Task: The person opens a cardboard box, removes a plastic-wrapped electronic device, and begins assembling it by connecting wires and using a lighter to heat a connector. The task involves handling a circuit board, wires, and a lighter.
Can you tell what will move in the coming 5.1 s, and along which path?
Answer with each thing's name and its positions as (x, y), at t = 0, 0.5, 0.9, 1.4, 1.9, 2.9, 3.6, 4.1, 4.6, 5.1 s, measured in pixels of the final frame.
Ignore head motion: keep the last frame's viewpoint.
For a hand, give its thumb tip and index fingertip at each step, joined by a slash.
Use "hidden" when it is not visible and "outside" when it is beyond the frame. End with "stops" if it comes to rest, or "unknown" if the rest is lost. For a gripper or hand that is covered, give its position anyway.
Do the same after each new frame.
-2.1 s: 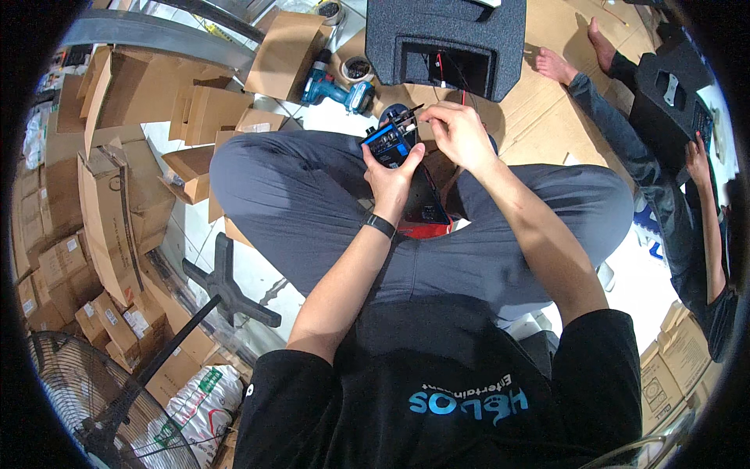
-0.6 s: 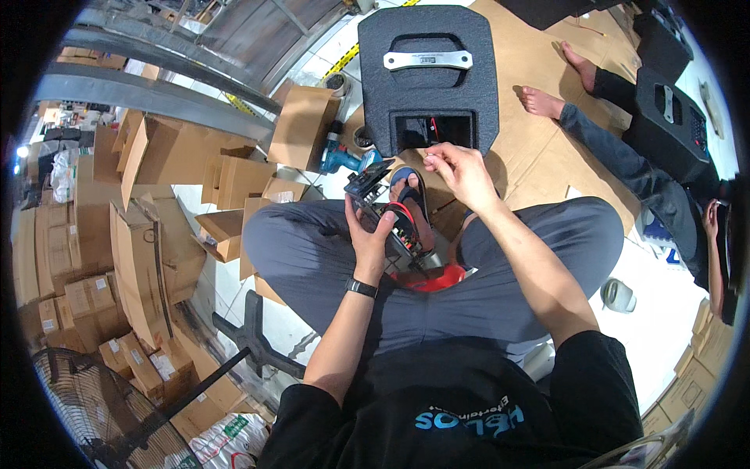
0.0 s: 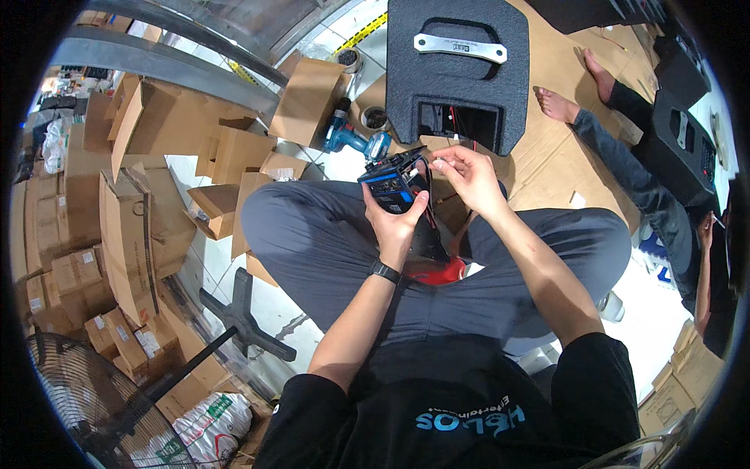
black and blue amplifier panel with circuit boards: (407, 205) (414, 200) (418, 199) (420, 199) (423, 202) (421, 216) stops
black wires with white connectors: (432, 162) (438, 173) (439, 177) (441, 179) (442, 180) (439, 176) (440, 180) (438, 179) (437, 181) (440, 175)
left hand: (424, 196)/(365, 183) (439, 205)/(373, 181) (444, 208)/(378, 182) (447, 210)/(380, 183) (447, 211)/(380, 184) (441, 204)/(387, 188) (441, 205)/(392, 185) (442, 205)/(389, 185) (444, 207)/(390, 185) (437, 201)/(384, 186)
right hand: (436, 164)/(433, 155) (437, 183)/(438, 172) (442, 184)/(440, 172) (443, 183)/(442, 176) (442, 182)/(443, 177) (443, 177)/(438, 169) (445, 180)/(447, 174) (445, 184)/(450, 177) (446, 183)/(447, 177) (448, 178)/(445, 169)

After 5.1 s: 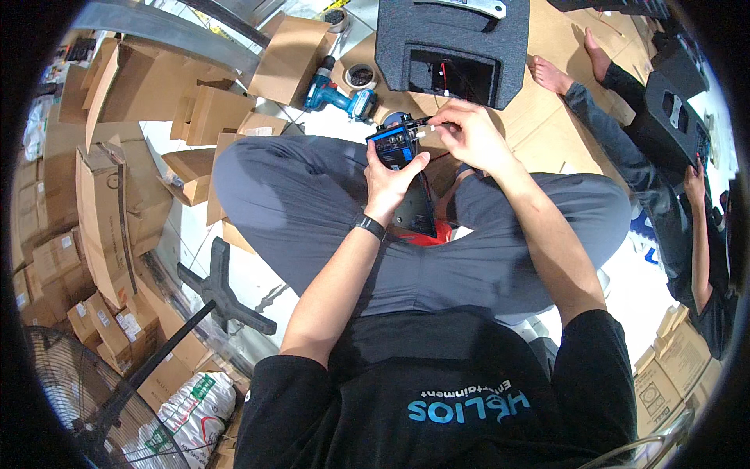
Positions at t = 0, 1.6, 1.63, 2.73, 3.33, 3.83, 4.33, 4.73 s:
black and blue amplifier panel with circuit boards: (405, 175) (405, 178) (406, 178) (391, 163) stops
black wires with white connectors: (429, 128) (432, 136) (433, 136) (399, 125) stops
left hand: (425, 157)/(368, 143) (426, 162)/(365, 147) (426, 162)/(366, 147) (395, 149)/(370, 134) (392, 147)/(378, 131) (393, 148)/(376, 131) (393, 148)/(376, 131) (396, 148)/(381, 128)
right hand: (438, 131)/(435, 122) (437, 142)/(442, 139) (436, 142)/(441, 139) (407, 133)/(403, 129) (410, 125)/(413, 120) (408, 125)/(412, 121) (407, 129)/(411, 123) (408, 127)/(405, 123)

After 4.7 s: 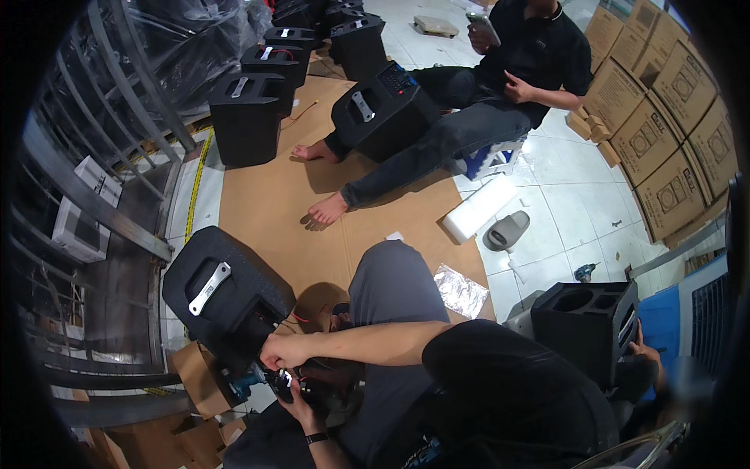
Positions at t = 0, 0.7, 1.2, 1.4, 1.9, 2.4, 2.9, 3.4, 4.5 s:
left hand: (293, 381)/(279, 375) (288, 382)/(281, 380) (288, 381)/(282, 378) (288, 382)/(282, 379) (292, 381)/(279, 378) (302, 375)/(285, 384) stops
right hand: (281, 367)/(277, 368) (275, 366)/(274, 365) (278, 367)/(276, 366) (280, 368)/(278, 367) (278, 371)/(274, 368) (286, 354)/(279, 355) (288, 361)/(282, 360) (291, 359)/(285, 358) (300, 365)/(295, 365)

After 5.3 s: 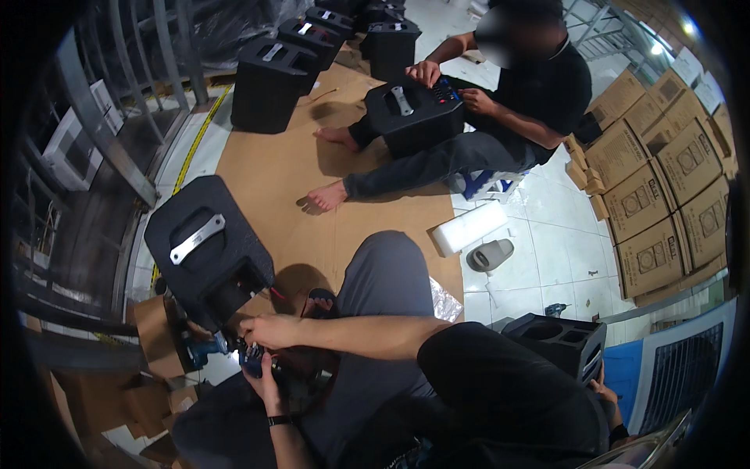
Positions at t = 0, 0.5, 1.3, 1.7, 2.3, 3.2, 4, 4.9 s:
black wires with white connectors: (246, 338) (256, 336) (254, 333) (257, 336) (259, 336) (260, 336) (264, 338) (246, 349)
left hand: (265, 354)/(244, 351) (275, 348)/(248, 359) (275, 346)/(249, 359) (277, 346)/(253, 354) (273, 348)/(261, 348) (270, 350)/(268, 349) (279, 355)/(259, 343) (263, 360)/(249, 354)
right hand: (262, 343)/(252, 343) (261, 331)/(253, 332) (264, 329)/(253, 333) (264, 328)/(254, 333) (262, 327)/(256, 333) (263, 328)/(256, 332) (271, 344)/(265, 341) (259, 351)/(255, 348)

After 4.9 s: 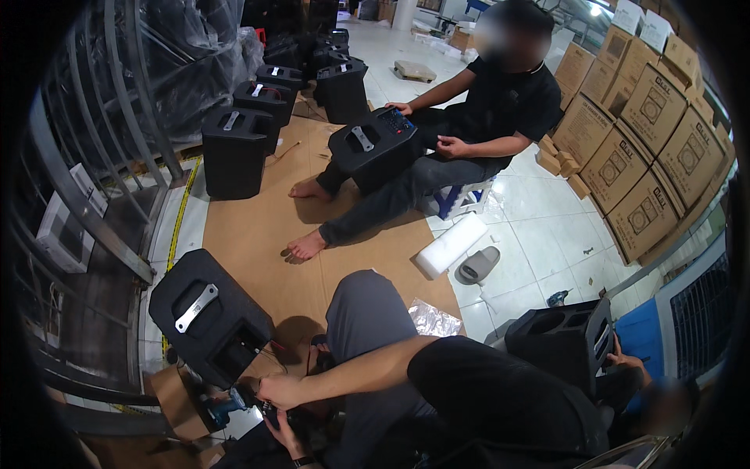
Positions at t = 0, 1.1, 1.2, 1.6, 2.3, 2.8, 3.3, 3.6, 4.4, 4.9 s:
black and blue amplifier panel with circuit boards: (293, 422) (290, 420) (290, 420) (290, 423) (300, 405) (298, 408) (299, 408) (300, 408) (294, 412) (296, 413)
black wires with white connectors: (260, 400) (260, 395) (260, 395) (261, 397) (269, 383) (278, 388) (274, 382) (274, 382) (269, 378) (265, 365)
left hand: (278, 408)/(265, 406) (272, 407)/(266, 401) (272, 407)/(265, 402) (274, 408)/(261, 406) (285, 400)/(271, 402) (282, 403)/(271, 404) (285, 404)/(269, 400) (287, 403)/(270, 400) (285, 405)/(268, 399) (267, 414)/(286, 395)
right hand: (273, 401)/(268, 399) (273, 399)/(267, 397) (273, 399)/(267, 397) (270, 403)/(266, 398) (272, 387)/(264, 381) (290, 397)/(283, 391) (281, 393)/(271, 384) (281, 391)/(272, 384) (277, 396)/(271, 387) (277, 392)/(278, 362)

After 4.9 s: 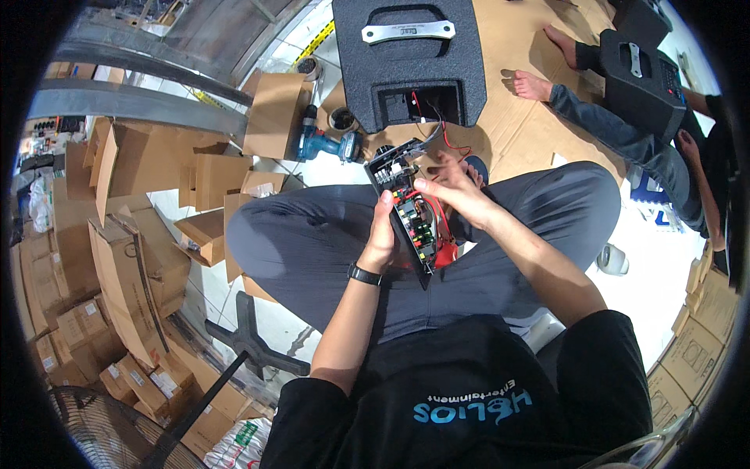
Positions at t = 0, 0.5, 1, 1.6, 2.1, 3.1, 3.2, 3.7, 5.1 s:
black and blue amplifier panel with circuit boards: (408, 213) (415, 212) (403, 208) (418, 248) (410, 262) (411, 271) (410, 271) (405, 264) (412, 268)
black wires with white connectors: (427, 142) hidden hidden (432, 155) (419, 179) (407, 201) (407, 201) stops
left hand: (381, 190)/(413, 186) (377, 189)/(410, 184) (362, 182)/(396, 179) (384, 205)/(436, 212) (372, 227)/(367, 211) (398, 225)/(393, 210) (398, 226)/(393, 210) (390, 221)/(396, 205) (396, 224)/(402, 209)
right hand: (418, 178)/(437, 150) (401, 177)/(399, 162) (426, 160)/(462, 131) (433, 167)/(423, 193) (406, 184)/(382, 181) (402, 194)/(379, 185) (402, 194)/(379, 186) stops

